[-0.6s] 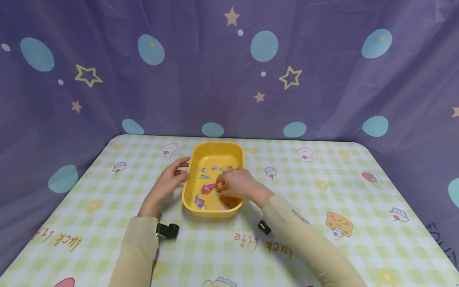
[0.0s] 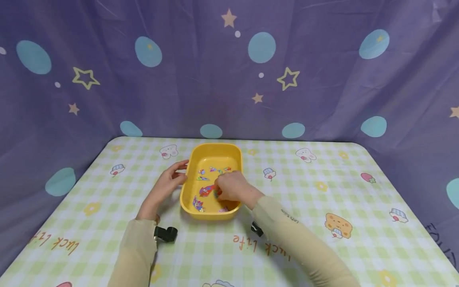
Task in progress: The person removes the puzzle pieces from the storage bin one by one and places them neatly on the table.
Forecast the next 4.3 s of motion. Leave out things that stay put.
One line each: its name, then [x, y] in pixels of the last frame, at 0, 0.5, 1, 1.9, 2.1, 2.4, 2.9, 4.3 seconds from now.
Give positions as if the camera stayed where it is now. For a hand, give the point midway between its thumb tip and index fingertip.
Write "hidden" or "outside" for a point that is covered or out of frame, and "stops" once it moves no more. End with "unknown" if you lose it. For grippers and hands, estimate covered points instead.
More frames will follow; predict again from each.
small red and green puzzle piece: [217, 194] [216, 194] [216, 185] [239, 164] [241, 164] [246, 163] [254, 163] [259, 166]
right hand: [213, 197] [213, 196] [211, 187] [234, 166] [237, 165] [242, 163] [248, 164] [253, 167]

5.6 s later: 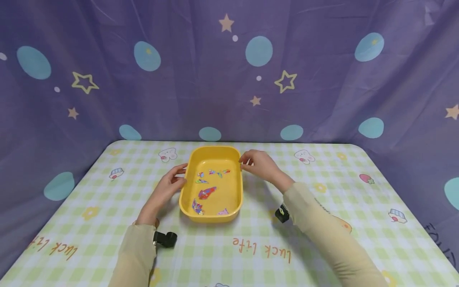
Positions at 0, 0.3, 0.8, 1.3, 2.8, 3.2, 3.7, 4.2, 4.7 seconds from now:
large red puzzle piece: [207, 193] [207, 193] [207, 193] [207, 193] [203, 196] [202, 190] [210, 180] [229, 169] [247, 165]
right hand: [235, 165] [225, 169] [212, 179] [203, 185] [199, 196] [198, 191] [207, 180] [222, 169] [241, 165]

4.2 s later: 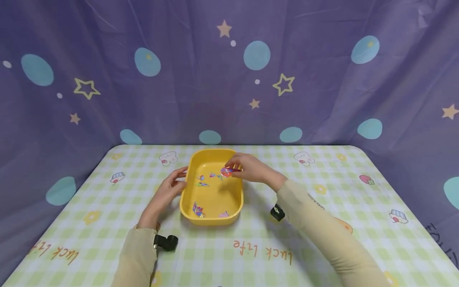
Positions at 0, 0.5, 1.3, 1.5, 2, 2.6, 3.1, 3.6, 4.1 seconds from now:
large red puzzle piece: [229, 171] [247, 167] [264, 166] [266, 166] [270, 169] stops
right hand: [223, 172] [241, 167] [260, 166] [262, 166] [265, 170] [267, 170] [267, 170] [267, 168] [250, 166]

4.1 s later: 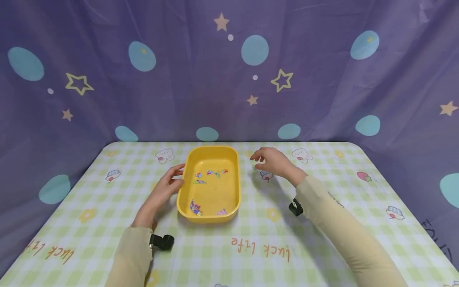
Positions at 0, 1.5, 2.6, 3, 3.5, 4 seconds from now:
pink and purple puzzle piece: [221, 212] [219, 212] [213, 207] [213, 203] [216, 194] [225, 182]
right hand: [248, 164] [214, 210] [213, 207] [212, 203] [214, 195] [221, 182]

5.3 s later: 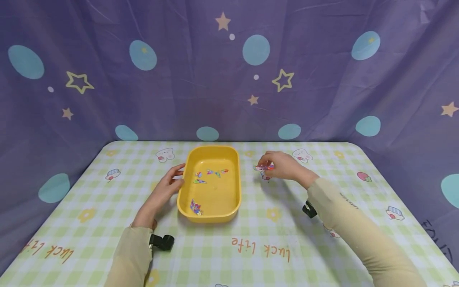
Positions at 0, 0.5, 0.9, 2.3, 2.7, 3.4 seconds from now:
pink and purple puzzle piece: [263, 168] [272, 166] [280, 167] [286, 166] [286, 166] hidden
right hand: [256, 170] [266, 167] [272, 167] [280, 168] [279, 166] [261, 159]

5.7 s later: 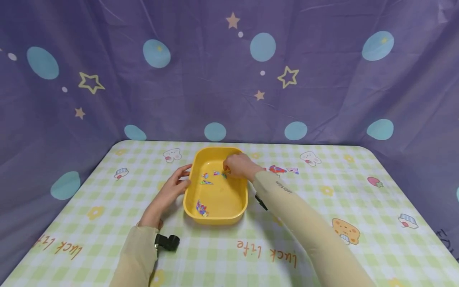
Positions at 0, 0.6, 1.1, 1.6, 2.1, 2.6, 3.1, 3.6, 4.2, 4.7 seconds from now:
tiny red-tipped puzzle piece: [230, 173] [227, 174] [226, 173] [226, 169] [230, 168] [238, 164] [249, 160] [267, 158] [283, 160] [296, 165]
right hand: [223, 172] [225, 175] [221, 175] [219, 170] [222, 169] [232, 164] [244, 161] [261, 159] [277, 161] [290, 165]

